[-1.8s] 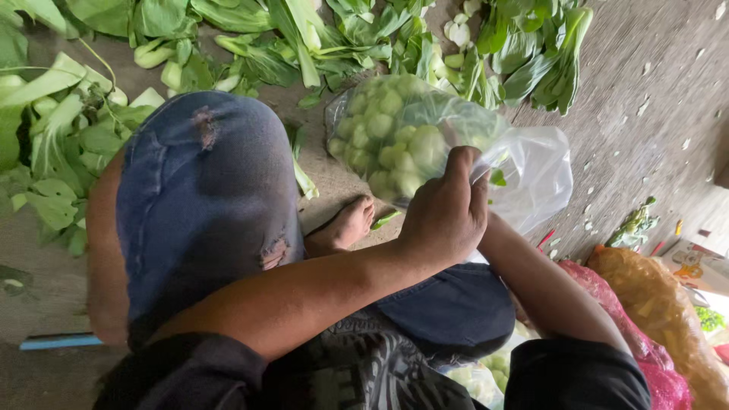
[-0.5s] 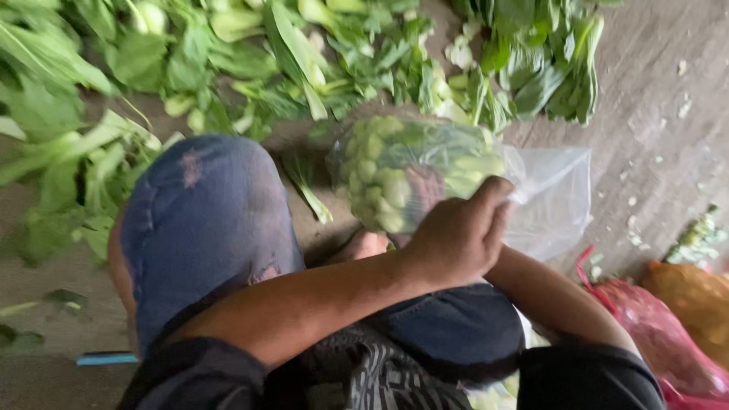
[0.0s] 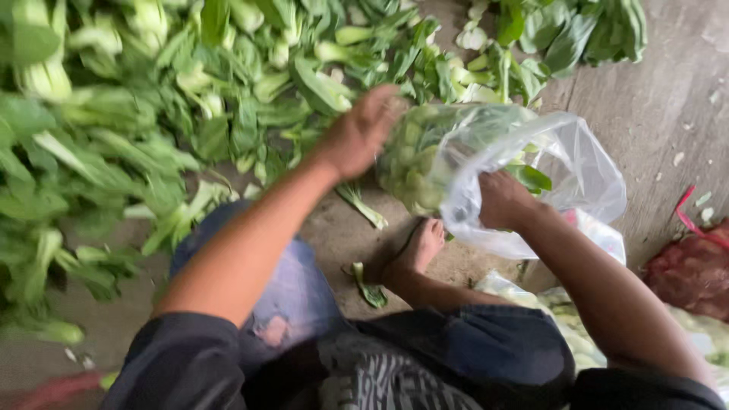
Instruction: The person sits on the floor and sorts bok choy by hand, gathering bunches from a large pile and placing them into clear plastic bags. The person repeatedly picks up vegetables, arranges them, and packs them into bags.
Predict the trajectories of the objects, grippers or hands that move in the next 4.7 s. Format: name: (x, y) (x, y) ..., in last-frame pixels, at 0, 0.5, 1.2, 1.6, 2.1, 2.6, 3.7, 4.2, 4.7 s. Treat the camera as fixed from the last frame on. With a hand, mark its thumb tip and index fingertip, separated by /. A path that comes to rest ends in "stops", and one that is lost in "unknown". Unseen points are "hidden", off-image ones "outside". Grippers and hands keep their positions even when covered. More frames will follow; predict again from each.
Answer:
clear plastic bag of bok choy: (496, 171) (477, 165) stops
bunch of large bok choy: hidden hidden (254, 160) (288, 159) (325, 192) (238, 167) (150, 171) (185, 192) (201, 191)
left hand: (394, 113)/(393, 94) (336, 56)/(352, 31) (228, 165)/(227, 125) (286, 147)/(299, 117) (187, 12)/outside (212, 194)/(229, 152) (91, 220)/(94, 117) (191, 202)/(180, 134) (146, 208)/(185, 130)
right hand: (475, 205)/(468, 177) (448, 299)/(472, 249) (259, 194)/(278, 135) (271, 173)/(289, 129) (304, 196)/(333, 163) (214, 183)/(261, 127) (164, 188)/(220, 107) (196, 216)/(204, 150) (182, 226)/(250, 153)

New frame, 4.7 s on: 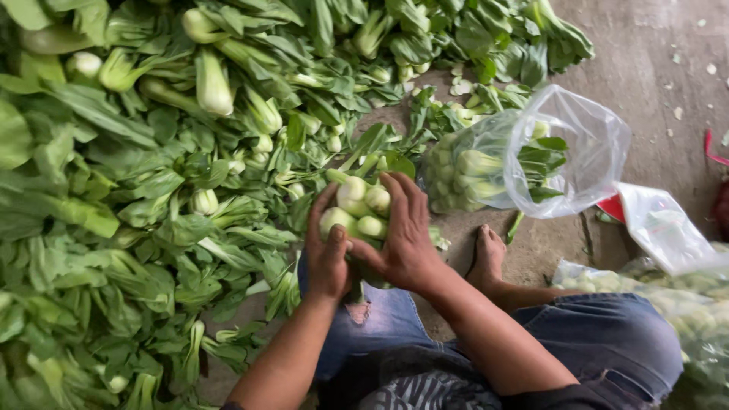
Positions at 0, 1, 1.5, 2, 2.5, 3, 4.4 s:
bunch of large bok choy: (357, 214) (443, 209) (349, 237) (380, 245) (399, 259) (400, 277) (539, 257)
single bok choy head: (213, 82) (218, 137) (220, 106) stops
left hand: (336, 226)/(333, 184) (240, 144)/(185, 127) (325, 259)/(316, 197) (356, 262)/(361, 200) (379, 276)/(384, 215) (375, 299)/(376, 219) (303, 135)/(270, 130)
right hand: (345, 247)/(385, 176) (425, 245)/(464, 173) (360, 280)/(374, 185) (396, 270)/(387, 201) (409, 301)/(422, 207) (431, 297)/(433, 228) (510, 281)/(585, 220)

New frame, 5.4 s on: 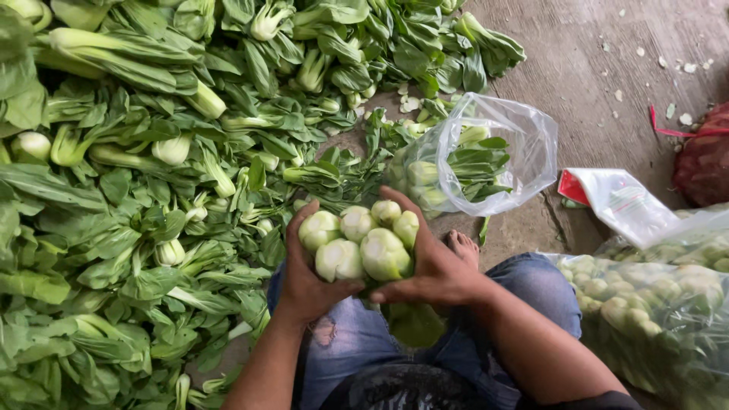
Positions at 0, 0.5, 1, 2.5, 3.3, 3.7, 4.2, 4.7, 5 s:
clear plastic bag of bok choy: (473, 157) (473, 157) (473, 157) (450, 166) (450, 182) (452, 179) (462, 167) (464, 186) (434, 169)
bunch of large bok choy: (364, 245) (369, 250) (401, 260) (455, 159) hidden hidden (436, 145) hidden hidden
left hand: (363, 286)/(311, 203) (368, 293)/(316, 222) (396, 303)/(361, 231) (444, 104)/(439, 101) (491, 101)/(487, 93) (477, 83)/(469, 80) (401, 142)/(399, 141) (454, 114)/(435, 117) (480, 106)/(474, 99)
right hand: (376, 293)/(386, 188) (395, 277)/(399, 195) (394, 311)/(447, 217) (466, 163)/(445, 129) (460, 147)/(444, 134) (450, 158)/(434, 135) (447, 156)/(437, 125) (451, 180)/(438, 151) (464, 175)/(449, 149)

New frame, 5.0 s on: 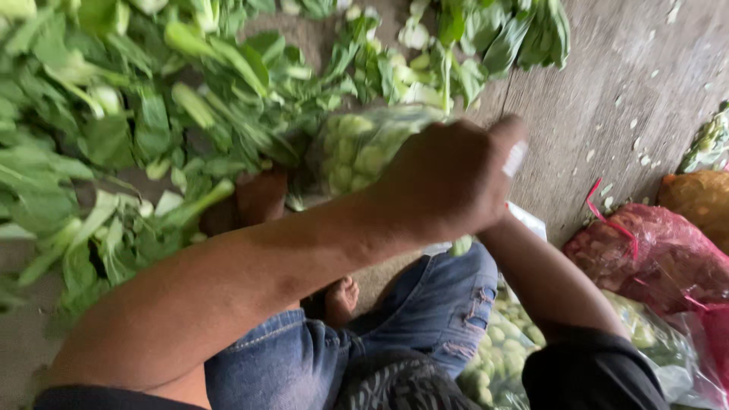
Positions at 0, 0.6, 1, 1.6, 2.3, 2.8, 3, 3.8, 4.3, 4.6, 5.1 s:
clear plastic bag of bok choy: (382, 154) (371, 149) (397, 171) (403, 152) (402, 152) (409, 152) (422, 176) (469, 171) (481, 186) (453, 168) (441, 150)
left hand: (498, 163)/(498, 144) (530, 111)/(533, 96) (515, 147)/(526, 117) (493, 126)/(493, 114) (319, 56)/(331, 61) (389, 52)/(358, 31) (473, 110)/(438, 71) (461, 85)/(446, 77) (443, 169)/(437, 157) (467, 185)/(458, 142) (197, 11)/(173, 4)
right hand: (410, 203)/(413, 155) (399, 192)/(399, 145) (382, 138)/(384, 96) (363, 114)/(367, 72) (379, 113)/(372, 102) (377, 126)/(373, 109) (376, 142)/(374, 126) (507, 210)/(513, 194) (363, 179)/(358, 146) (364, 154)/(355, 129) (348, 220)/(341, 205)

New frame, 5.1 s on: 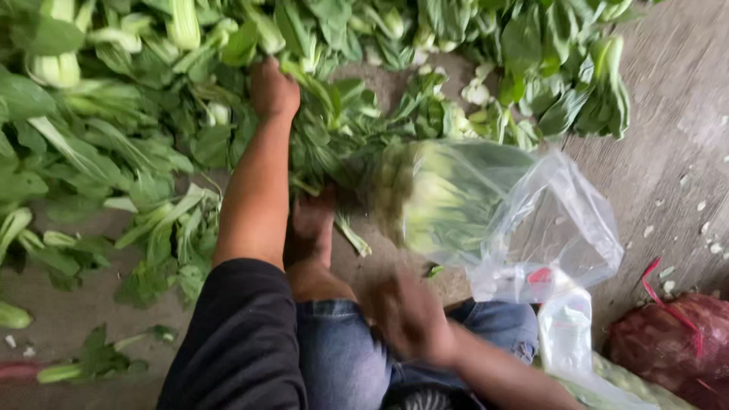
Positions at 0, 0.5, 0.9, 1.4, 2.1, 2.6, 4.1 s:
bunch of small bok choy: hidden (322, 98) (319, 107) (288, 135) (347, 175) (342, 190) (373, 266)
left hand: (300, 63)/(283, 56) (300, 91)/(304, 76) (310, 128)/(301, 108) (282, 144)/(263, 108) (290, 126)/(273, 99) (274, 179)/(307, 180) (233, 250)/(214, 234)
right hand: (395, 252)/(391, 237) (329, 102)/(345, 65) (304, 56)/(346, 15) (304, 154)/(314, 121) (329, 173)/(352, 149) (323, 200)/(341, 159) (361, 284)/(369, 234)

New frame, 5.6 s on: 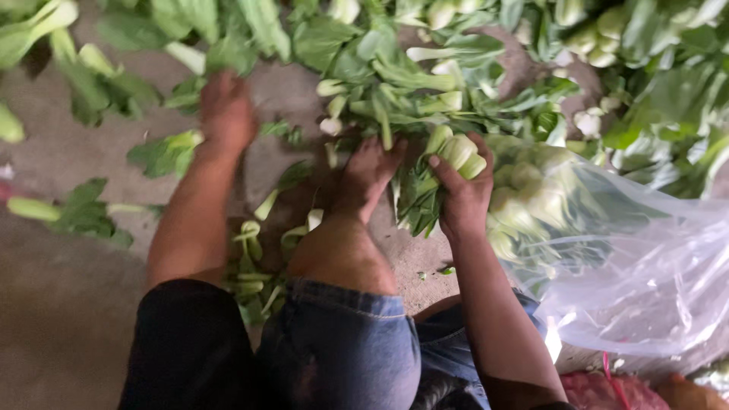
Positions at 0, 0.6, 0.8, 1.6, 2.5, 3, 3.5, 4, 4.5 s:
bunch of small bok choy: (453, 162) (430, 171) (441, 215) (426, 279) (474, 244) (444, 238) (434, 246) (440, 244) (428, 232)
small leafy bok choy piece: (165, 153) (165, 153) (165, 153) (165, 153) (165, 153) (175, 146) (218, 290) hidden hidden
loose bok choy leaves: hidden hidden hidden (313, 102) (313, 102) (313, 102) (313, 102) (287, 143) hidden
left hand: (254, 103)/(253, 81) (391, 134)/(406, 139) (444, 142)/(436, 115) (388, 200)/(404, 184) (239, 233)/(237, 217) (247, 157)/(229, 115) (293, 299)/(289, 276) (304, 150)/(307, 132) (322, 87)/(310, 58)
right hand: (431, 162)/(462, 133) (408, 176)/(461, 146) (421, 222)/(460, 192) (402, 291)/(436, 259) (448, 256)/(499, 211) (424, 259)/(461, 213) (416, 261)/(450, 217) (421, 257)/(459, 214) (412, 245)/(449, 204)

